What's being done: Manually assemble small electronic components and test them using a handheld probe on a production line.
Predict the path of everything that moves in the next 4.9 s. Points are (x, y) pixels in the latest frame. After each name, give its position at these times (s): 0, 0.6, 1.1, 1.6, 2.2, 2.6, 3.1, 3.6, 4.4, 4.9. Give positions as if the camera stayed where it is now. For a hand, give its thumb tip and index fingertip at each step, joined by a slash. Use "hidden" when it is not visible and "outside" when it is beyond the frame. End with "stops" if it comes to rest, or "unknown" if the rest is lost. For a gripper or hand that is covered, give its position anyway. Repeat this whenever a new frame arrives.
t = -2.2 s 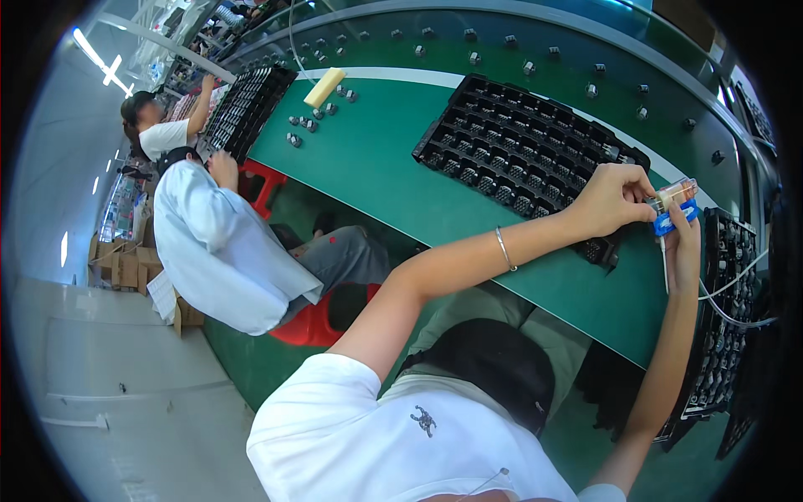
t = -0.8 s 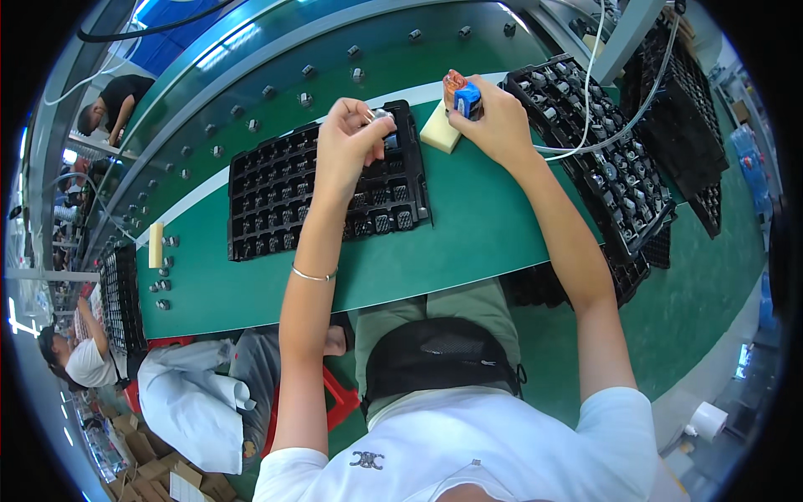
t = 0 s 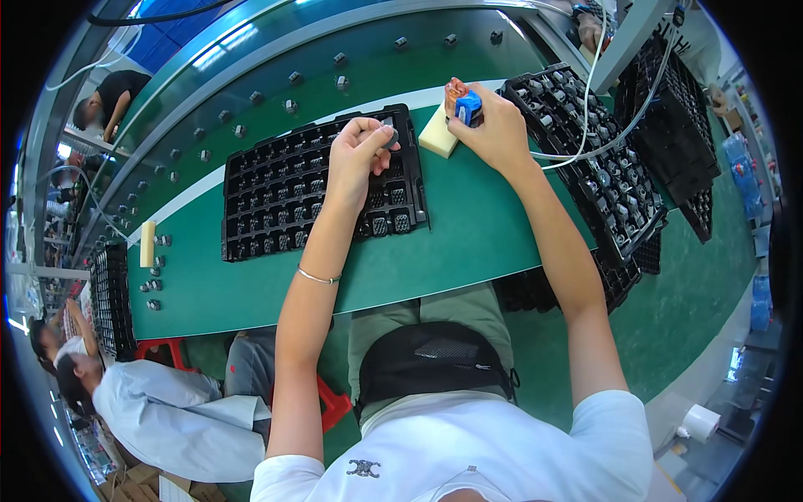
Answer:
blue and orange handheld test probe: (464, 104) (464, 103) (465, 103) (465, 103) (456, 82) (413, 49) (445, 122) (444, 128) (474, 99) (468, 99)
small grey electronic component: (389, 136) (388, 134) (386, 136) (384, 137) (382, 138) (380, 135) (417, 138) (417, 143) hidden hidden
right hand: (455, 120)/(464, 91) (454, 119)/(463, 93) (455, 120)/(465, 92) (455, 120)/(464, 94) (446, 98)/(456, 80) (406, 64)/(418, 51) (433, 122)/(431, 107) (437, 123)/(433, 119) (458, 113)/(471, 95) (456, 111)/(469, 94)

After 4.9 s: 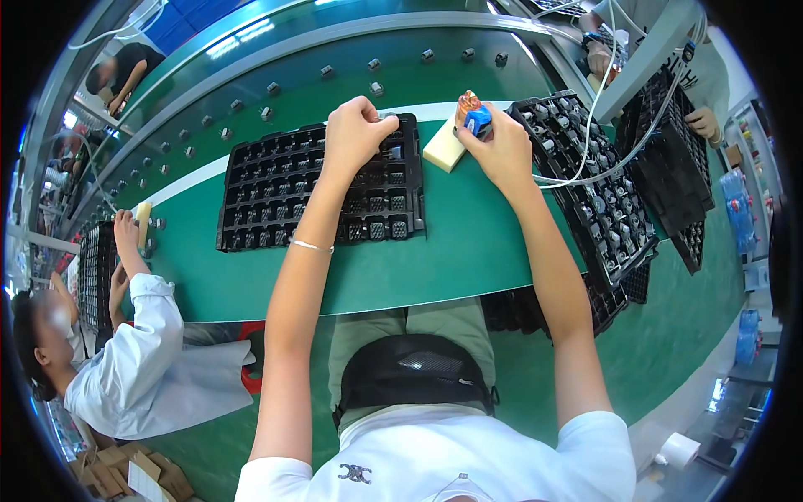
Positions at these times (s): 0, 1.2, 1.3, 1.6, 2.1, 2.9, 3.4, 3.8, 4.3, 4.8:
blue and orange handheld test probe: (474, 117) (446, 65) (443, 64) (461, 62) (484, 128) (487, 115) (482, 117) (482, 115) (483, 113) (475, 118)
small grey electronic component: (390, 120) (405, 133) (403, 132) (415, 122) (444, 146) hidden hidden hidden hidden hidden
left hand: (392, 119)/(373, 125) (402, 127)/(406, 135) (401, 126)/(405, 134) (412, 124)/(408, 128) (452, 156)/(439, 152) (419, 119)/(402, 119) (402, 118)/(390, 119) (418, 118)/(403, 119) (421, 118)/(411, 120) (414, 112)/(401, 110)
right hand: (461, 127)/(475, 112) (437, 69)/(444, 61) (436, 68)/(444, 60) (448, 61)/(450, 52) (484, 125)/(474, 116) (469, 124)/(482, 107) (464, 124)/(480, 113) (463, 124)/(480, 113) (465, 124)/(480, 109) (462, 126)/(476, 102)

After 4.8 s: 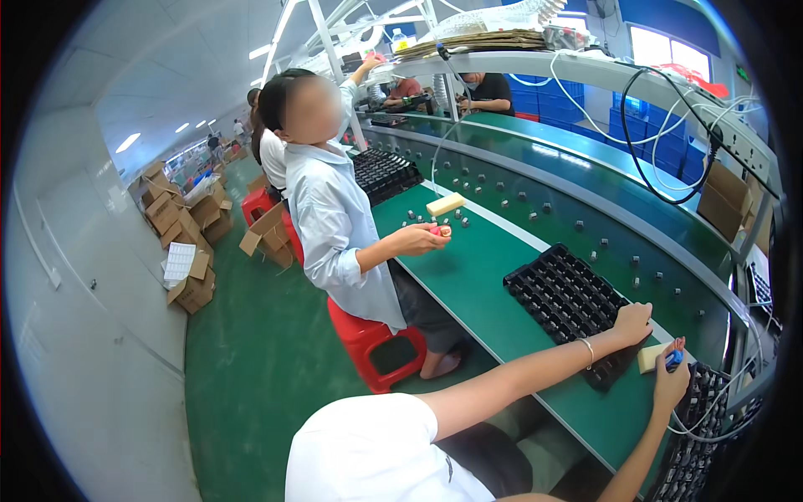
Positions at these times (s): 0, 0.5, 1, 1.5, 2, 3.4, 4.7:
blue and orange handheld test probe: (674, 356) (672, 363) (674, 353) (671, 356) (683, 334) (670, 359) (686, 369)
small grey electronic component: hidden hidden (643, 316) (640, 317) (644, 313) (656, 347) hidden
left hand: (650, 326)/(646, 318) (645, 332)/(642, 324) (649, 324)/(645, 320) (647, 325)/(643, 323) (649, 322)/(644, 319) (656, 341)/(656, 347) (666, 345)/(660, 344)
right hand: (665, 356)/(681, 347) (663, 360)/(678, 350) (657, 358)/(674, 355) (656, 360)/(673, 355) (671, 335)/(682, 332) (679, 349)/(673, 348) (692, 361)/(689, 354)

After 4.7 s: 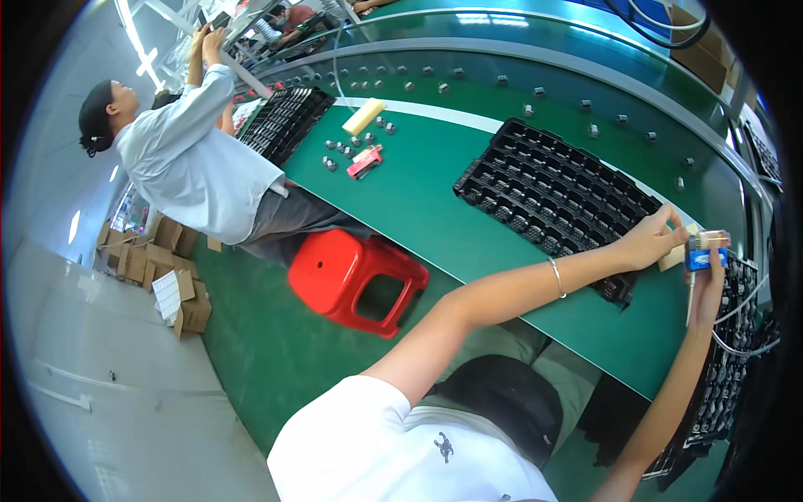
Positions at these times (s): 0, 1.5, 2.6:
blue and orange handheld test probe: (708, 252) (705, 243) (657, 143)
left hand: (683, 232)/(673, 227) (649, 196)/(651, 207) (653, 201)/(653, 212)
right hand: (714, 244)/(708, 231) (673, 240)/(693, 227) (654, 145)/(663, 129)

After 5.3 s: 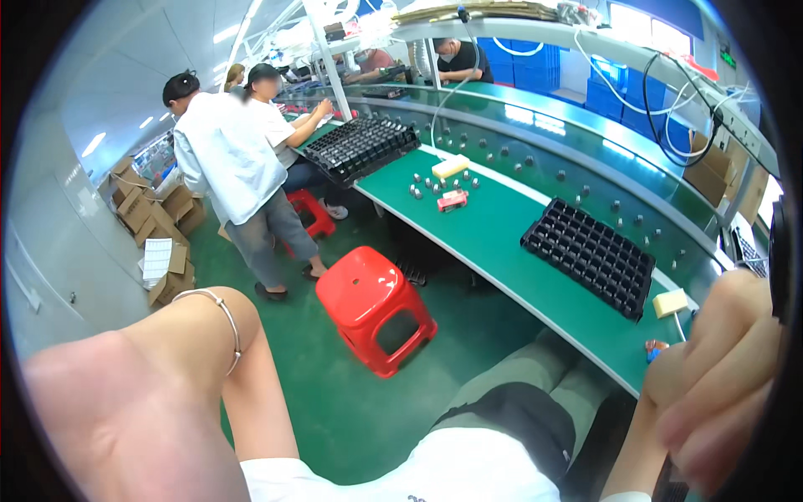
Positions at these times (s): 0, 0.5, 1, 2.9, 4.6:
left hand: (133, 471)/(124, 480) (132, 491)/outside outside unknown

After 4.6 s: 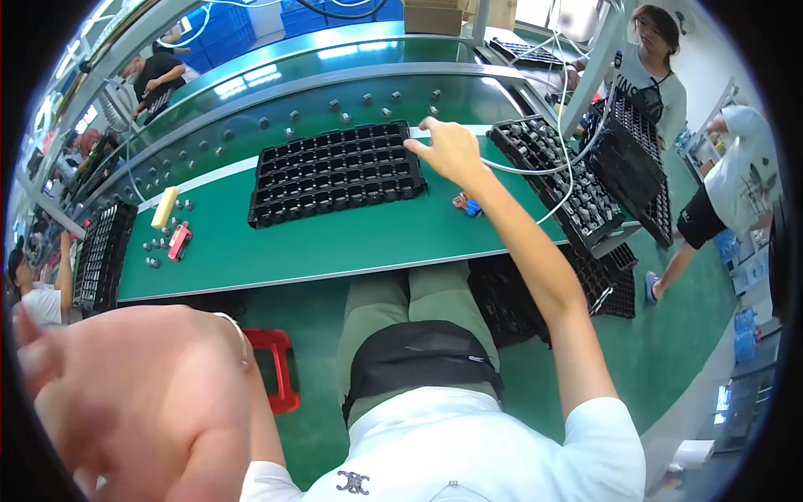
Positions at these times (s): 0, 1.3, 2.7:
black plastic compartment tray: (336, 172) (369, 202) (594, 277)
left hand: (199, 490)/(109, 430) (476, 479)/(471, 470) (485, 441)/(470, 419)
right hand: (403, 145)/(422, 133) (489, 190)/(495, 143) (608, 287)/(633, 280)

